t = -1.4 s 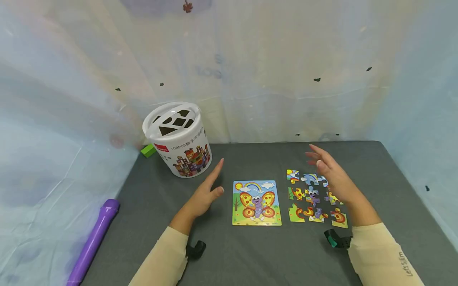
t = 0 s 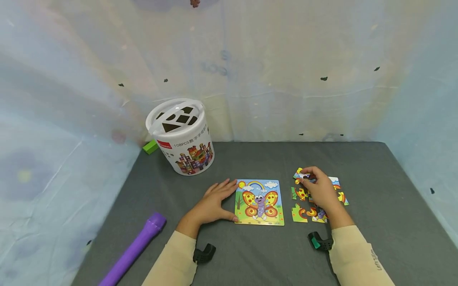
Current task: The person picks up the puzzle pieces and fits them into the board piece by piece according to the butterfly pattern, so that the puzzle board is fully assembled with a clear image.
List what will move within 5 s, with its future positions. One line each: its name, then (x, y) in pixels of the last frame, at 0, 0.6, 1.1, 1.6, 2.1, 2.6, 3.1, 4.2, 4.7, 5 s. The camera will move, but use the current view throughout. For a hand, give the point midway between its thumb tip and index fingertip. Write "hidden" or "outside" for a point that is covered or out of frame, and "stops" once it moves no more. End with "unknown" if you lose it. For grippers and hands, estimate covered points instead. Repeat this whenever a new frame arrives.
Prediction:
sun corner puzzle piece: (300, 175) (302, 173) (282, 180) (252, 189) (245, 187) stops
right hand: (298, 175) (303, 172) (281, 176) (254, 186) (249, 196) (242, 200) (243, 192) (322, 159) (332, 165) (317, 176)

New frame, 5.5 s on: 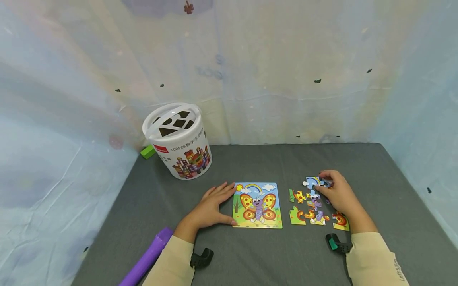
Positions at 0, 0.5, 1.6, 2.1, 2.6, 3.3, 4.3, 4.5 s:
blue rainbow puzzle piece: (312, 183) (308, 177) (257, 191) (256, 190) stops
right hand: (315, 180) (314, 176) (263, 190) (260, 190) (247, 204) (252, 193) (323, 159) (340, 156)

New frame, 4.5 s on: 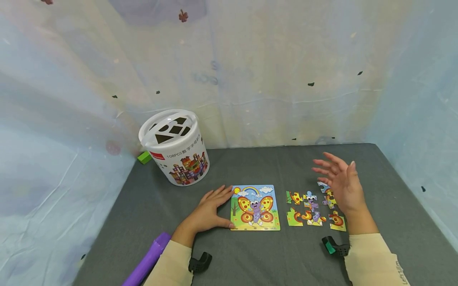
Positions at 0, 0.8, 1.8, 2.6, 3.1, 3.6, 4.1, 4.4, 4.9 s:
cloud corner puzzle piece: (323, 187) (323, 187) (331, 187) (316, 176) (284, 186) (267, 192) stops
right hand: (334, 157) (329, 175) (327, 186) (314, 174) (284, 183) (269, 191) (267, 197) (260, 205) (257, 208)

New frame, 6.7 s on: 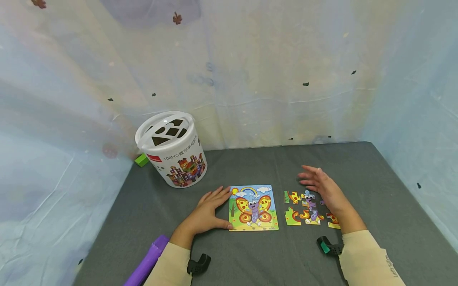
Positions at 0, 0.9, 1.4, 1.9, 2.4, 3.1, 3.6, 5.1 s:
tree and yellow wing puzzle piece: (293, 197) (293, 193) (285, 190) (270, 193) (245, 205) (240, 205) stops
right hand: (307, 168) (290, 195) (287, 187) (273, 192) (250, 206) (240, 212) (233, 225) (235, 221)

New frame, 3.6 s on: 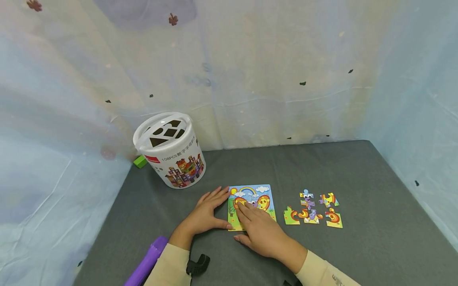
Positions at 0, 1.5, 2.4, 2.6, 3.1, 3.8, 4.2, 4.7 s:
green corner puzzle piece with orange wing: (291, 216) (291, 216) (291, 216) (291, 216) (291, 216) (291, 215) (286, 211) (270, 214)
right hand: (232, 225) (234, 221) (267, 195) (283, 191) (298, 191) (286, 215) (285, 212) (270, 215)

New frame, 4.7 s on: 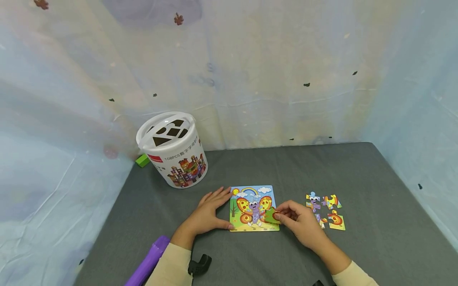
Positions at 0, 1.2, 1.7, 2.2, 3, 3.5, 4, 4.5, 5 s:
green corner puzzle piece with orange wing: (273, 215) (241, 219) (239, 222) (238, 222) stops
right hand: (272, 216) (240, 219) (238, 222) (238, 230) (236, 233) (236, 233) (235, 232) stops

